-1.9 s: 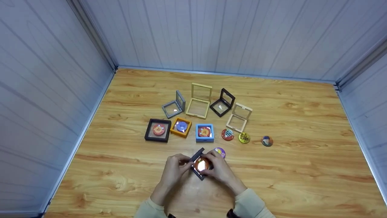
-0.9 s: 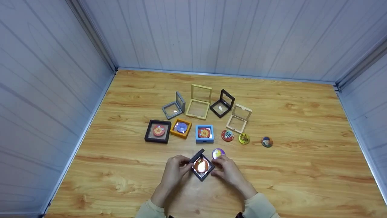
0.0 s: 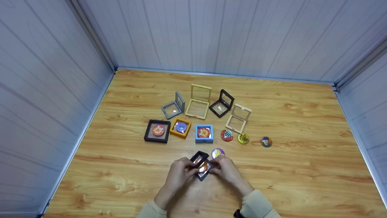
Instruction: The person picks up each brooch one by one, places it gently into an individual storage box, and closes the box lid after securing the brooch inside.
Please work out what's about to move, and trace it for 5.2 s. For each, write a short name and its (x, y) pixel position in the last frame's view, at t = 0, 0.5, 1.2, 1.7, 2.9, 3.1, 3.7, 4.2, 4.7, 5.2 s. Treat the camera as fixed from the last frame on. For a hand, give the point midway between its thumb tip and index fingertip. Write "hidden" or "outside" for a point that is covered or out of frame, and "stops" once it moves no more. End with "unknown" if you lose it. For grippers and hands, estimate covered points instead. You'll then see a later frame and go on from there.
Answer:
small black display box: (201, 165) (202, 164) (201, 165) (201, 165) (189, 163) (183, 163) (156, 161) (141, 155) (135, 145) (131, 138)
orange round brooch: (202, 166) (202, 166) (202, 166) (202, 166) (189, 163) (183, 163) (156, 161) (141, 155) (135, 145) (131, 138)
left hand: (196, 168) (199, 174) (200, 176) (199, 175) (182, 171) (175, 170) (148, 167) (131, 160) (125, 151) (122, 144)
right hand: (208, 166) (208, 167) (208, 166) (208, 165) (215, 165) (218, 164) (236, 153) (249, 141) (252, 131) (254, 115)

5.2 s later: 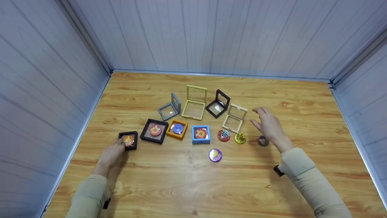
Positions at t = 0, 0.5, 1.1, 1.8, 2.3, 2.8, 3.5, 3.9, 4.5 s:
small black display box: (128, 140) (128, 132) (130, 128) stops
orange round brooch: (128, 140) (128, 132) (130, 127) stops
beige display box: (235, 119) (235, 119) (234, 119) (234, 119) (236, 118) (239, 116) (239, 124) (242, 136) (244, 154)
left hand: (118, 148) (119, 139) (122, 134) (123, 130) (138, 129) (174, 137) (209, 152) (215, 153) (216, 153)
right hand: (249, 115) (244, 110) (241, 109) (241, 109) (244, 110) (248, 109) (249, 118) (253, 131) (255, 148)

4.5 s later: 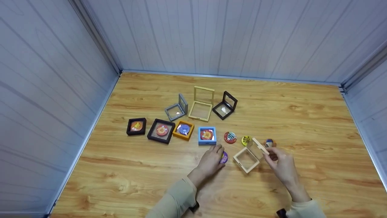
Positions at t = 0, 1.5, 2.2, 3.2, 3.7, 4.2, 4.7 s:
purple and yellow round brooch: (222, 157) (226, 158) (240, 161) (246, 164) stops
left hand: (222, 155) (226, 157) (239, 160) (245, 164) (245, 163) (246, 162) (235, 160)
right hand: (262, 151) (259, 158) stops

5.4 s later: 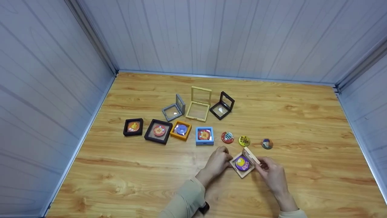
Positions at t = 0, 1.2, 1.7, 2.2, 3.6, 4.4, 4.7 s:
beige display box: (244, 163) (243, 163) (242, 164) (242, 163) (270, 165) (279, 167) (279, 167)
purple and yellow round brooch: (242, 163) (242, 163) (242, 163) (242, 163) (270, 166) (279, 167) (279, 167)
left hand: (231, 162) (231, 162) (231, 162) (230, 161) (227, 140) stops
right hand: (253, 161) (240, 174) (239, 175) (241, 175) (275, 173) (285, 174) (285, 173)

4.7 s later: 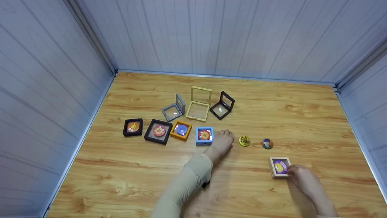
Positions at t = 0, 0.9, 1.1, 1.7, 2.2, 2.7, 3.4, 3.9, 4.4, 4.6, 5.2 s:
red brooch with teal stripes: hidden (233, 143) (231, 145) (227, 149) (223, 152) (221, 154) (217, 154) stops
dark brown display box: (222, 106) (222, 106) (222, 106) (222, 106) (222, 106) (222, 106) (222, 106) (223, 107) (225, 109) (227, 111) (232, 123)
left hand: (229, 139) (232, 143) (232, 144) (228, 146) (223, 149) (221, 152) (218, 152) stops
right hand: (286, 174) (264, 143) (261, 133) (247, 113) (238, 102) (233, 97) (229, 100) (231, 101) (234, 103) (236, 105) (242, 117)

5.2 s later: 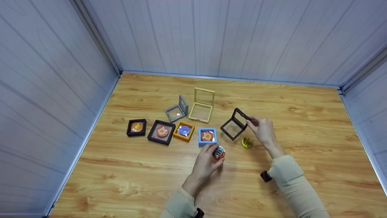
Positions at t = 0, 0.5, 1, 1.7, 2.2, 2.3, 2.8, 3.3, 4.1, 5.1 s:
red brooch with teal stripes: (219, 153) (222, 153) (224, 157) (229, 163) (231, 165) stops
dark brown display box: (235, 124) (236, 142) (237, 156) (236, 163) (235, 164) (236, 164) (236, 164) (236, 164) (234, 164) (232, 166)
left hand: (220, 151) (222, 152) (224, 155) (230, 161) (232, 162) (232, 162) (232, 163) (233, 163) (225, 165) (221, 166)
right hand: (245, 119) (246, 136) (246, 150) (245, 157) (244, 159) (244, 158) (244, 159) (244, 159) (244, 159) (240, 164)

